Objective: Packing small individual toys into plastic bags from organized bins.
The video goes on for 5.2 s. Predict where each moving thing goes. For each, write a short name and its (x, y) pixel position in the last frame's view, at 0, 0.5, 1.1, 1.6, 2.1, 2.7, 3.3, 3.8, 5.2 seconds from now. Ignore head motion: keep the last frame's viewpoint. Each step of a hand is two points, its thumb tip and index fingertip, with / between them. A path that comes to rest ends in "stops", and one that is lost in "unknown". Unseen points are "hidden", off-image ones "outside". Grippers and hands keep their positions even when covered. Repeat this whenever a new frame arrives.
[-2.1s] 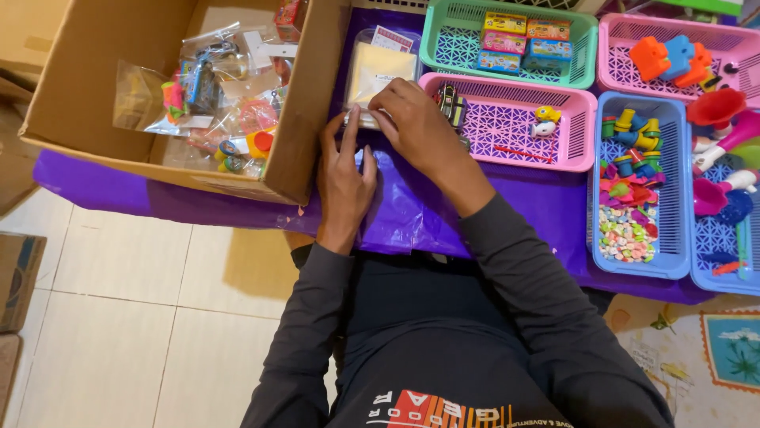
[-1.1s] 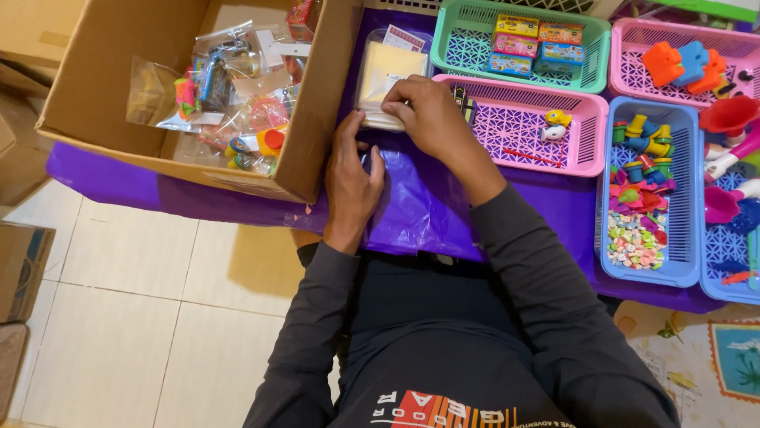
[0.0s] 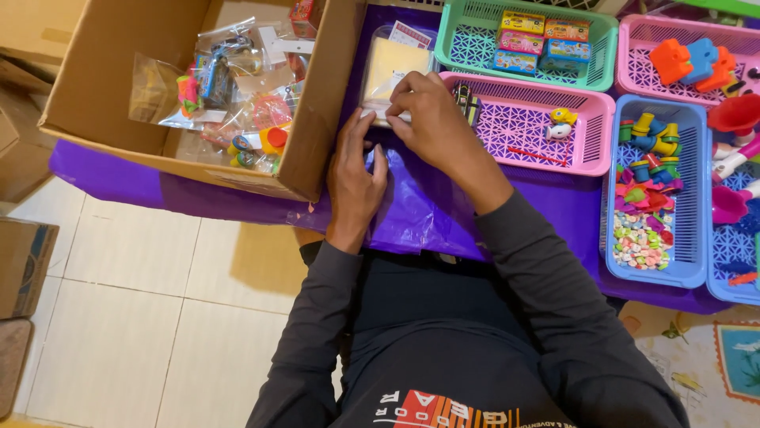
clear plastic bag with white header: (389, 95) (385, 95) (384, 92) (388, 91) (460, 139) (455, 186) (469, 192) (479, 199) (494, 212)
left hand: (375, 146)/(372, 114) (372, 146)/(358, 104) (373, 147)/(369, 125) (375, 148)/(375, 115) (429, 167)/(427, 141) (435, 180)/(424, 166) (457, 212)/(450, 187) (464, 221)/(458, 192) (460, 221)/(462, 206)
right hand: (388, 119)/(388, 116) (391, 114)/(392, 115) (387, 111)/(389, 112) (396, 86)/(398, 89) (480, 95)/(480, 94) (476, 211)/(478, 164) (501, 203)/(501, 187) (500, 220)/(516, 218) (565, 188)/(565, 171)

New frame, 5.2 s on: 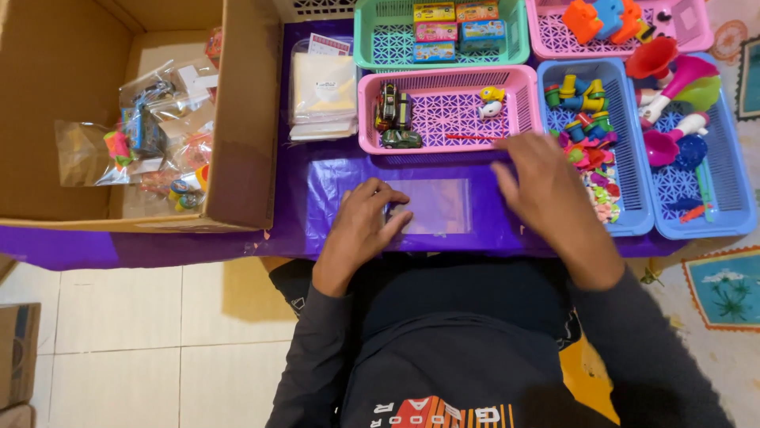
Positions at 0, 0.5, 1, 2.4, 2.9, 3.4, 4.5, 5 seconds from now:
blue and white toy fish: (490, 109) (490, 109) (489, 105) (490, 186) (524, 186) (524, 188) (481, 205) (478, 209)
yellow and white toy fish: (493, 94) hidden hidden (459, 186) (481, 186) (488, 190) hidden hidden
left hand: (409, 218)/(407, 203) (406, 218)/(408, 197) (400, 206)/(403, 200) (466, 200)/(471, 164) (484, 198)/(495, 175) (484, 204)/(498, 165) (477, 213)/(476, 188) (476, 214)/(475, 195)
right hand: (499, 166)/(494, 150) (478, 116)/(469, 105) (479, 112)/(473, 102) (485, 195)/(482, 169) (516, 190)/(521, 167) (515, 196)/(531, 169) (493, 220)/(491, 191) (481, 217)/(486, 197)

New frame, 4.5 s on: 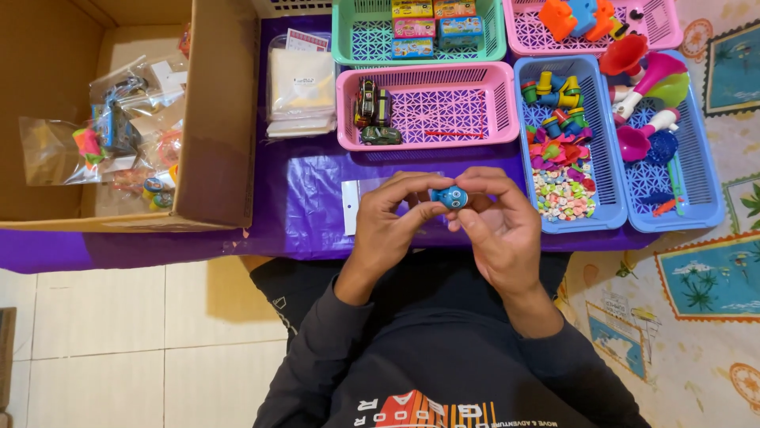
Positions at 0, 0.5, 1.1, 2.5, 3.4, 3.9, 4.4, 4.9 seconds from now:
blue and white toy fish: (450, 197) (449, 201) (450, 206) (451, 232) (454, 243) (454, 249) (451, 242) (443, 217)
left hand: (449, 205)/(448, 181) (448, 206)/(446, 188) (448, 209)/(448, 190) (447, 236)/(456, 215) (450, 247)/(462, 224) (449, 255)/(462, 231) (448, 247)/(457, 222) (443, 221)/(447, 201)
right hand: (464, 212)/(463, 183) (454, 210)/(460, 190) (454, 215)/(462, 194) (447, 243)/(465, 219) (449, 258)/(477, 233) (447, 260)/(471, 238) (449, 268)/(479, 228) (451, 223)/(458, 210)

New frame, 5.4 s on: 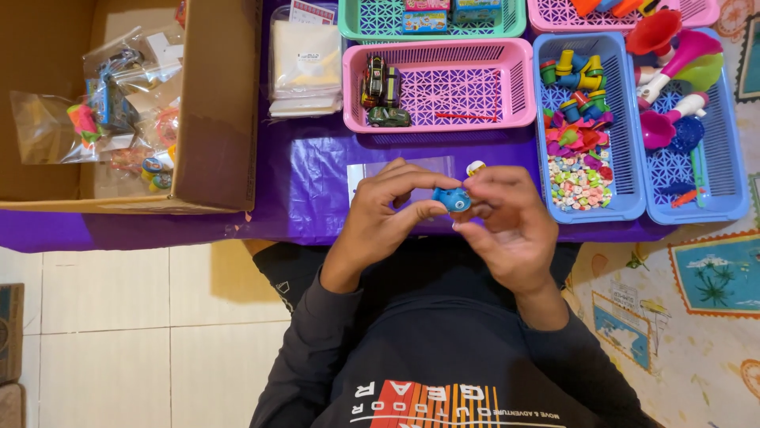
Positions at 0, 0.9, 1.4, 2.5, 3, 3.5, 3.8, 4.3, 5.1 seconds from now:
blue and white toy fish: (452, 200) (458, 209) (457, 203) (461, 199) (451, 196) (458, 200) (457, 202) (457, 208) (502, 204)
left hand: (451, 206)/(454, 182) (455, 224)/(448, 191) (453, 216)/(447, 188) (462, 207)/(459, 182) (458, 206)/(458, 179) (464, 219)/(459, 185) (455, 212)/(451, 191) (463, 225)/(448, 181) (484, 215)/(481, 186)
right hand: (464, 221)/(478, 181) (454, 219)/(473, 189) (451, 216)/(463, 181) (473, 206)/(478, 186) (460, 207)/(471, 171) (466, 202)/(471, 180) (463, 209)/(465, 190) (471, 202)/(463, 188) (507, 208)/(510, 187)

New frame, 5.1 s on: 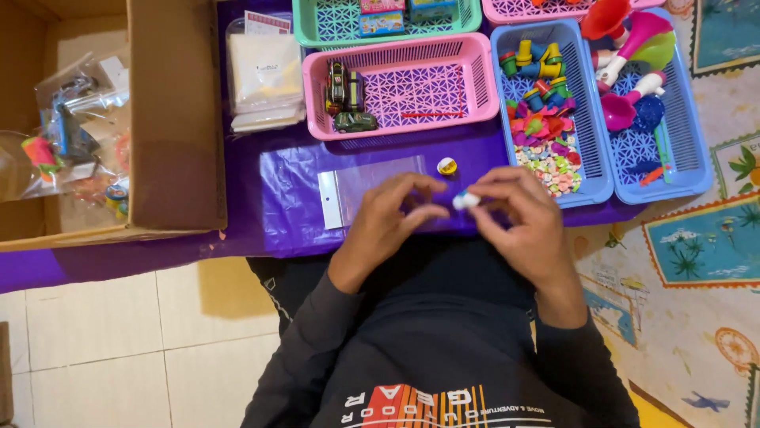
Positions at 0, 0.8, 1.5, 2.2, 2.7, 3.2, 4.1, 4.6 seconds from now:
blue and white toy fish: (465, 201) (467, 182) (464, 183) stops
yellow and white toy fish: (446, 166) (444, 176) (442, 206) (439, 220) (422, 226) (424, 232) (425, 239) (426, 243)
left hand: (449, 214)/(443, 186) (442, 179)/(450, 155) (444, 214)/(433, 137) (434, 221)/(444, 195) (416, 222)/(432, 203) (417, 226)/(435, 208) (415, 234)/(437, 215) (415, 238)/(437, 218)
right hand: (471, 204)/(471, 184) (455, 191)/(464, 162) (449, 212)/(457, 184) (436, 236)/(454, 209) (415, 248)/(435, 220) (415, 256)/(438, 227) (419, 266)/(439, 236) (419, 266)/(446, 234)

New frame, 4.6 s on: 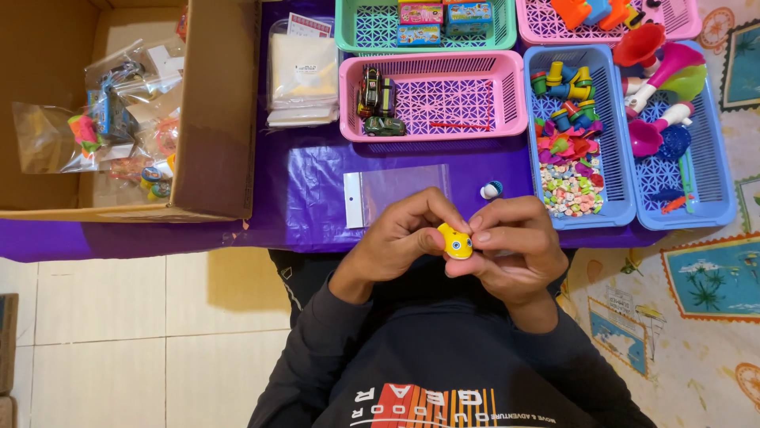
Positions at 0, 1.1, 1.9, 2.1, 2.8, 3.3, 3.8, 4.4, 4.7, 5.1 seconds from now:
yellow and white toy fish: (456, 243) (437, 218) (417, 220) (408, 220) (408, 215) (420, 208) (443, 212) (441, 222) (468, 172) (489, 163)
left hand: (446, 236)/(467, 220) (436, 228)/(439, 199) (414, 232)/(399, 204) (405, 230)/(391, 203) (404, 225)/(392, 201) (417, 218)/(405, 194) (437, 225)/(429, 204) (437, 234)/(431, 217) (432, 213)/(422, 161) (414, 190)/(421, 179)
right hand: (447, 264)/(477, 235) (433, 233)/(449, 200) (414, 232)/(433, 199) (402, 233)/(416, 197) (400, 230)/(409, 195) (413, 220)/(425, 190) (444, 220)/(459, 191) (441, 228)/(448, 204) (466, 180)/(481, 154) (486, 168)/(494, 155)

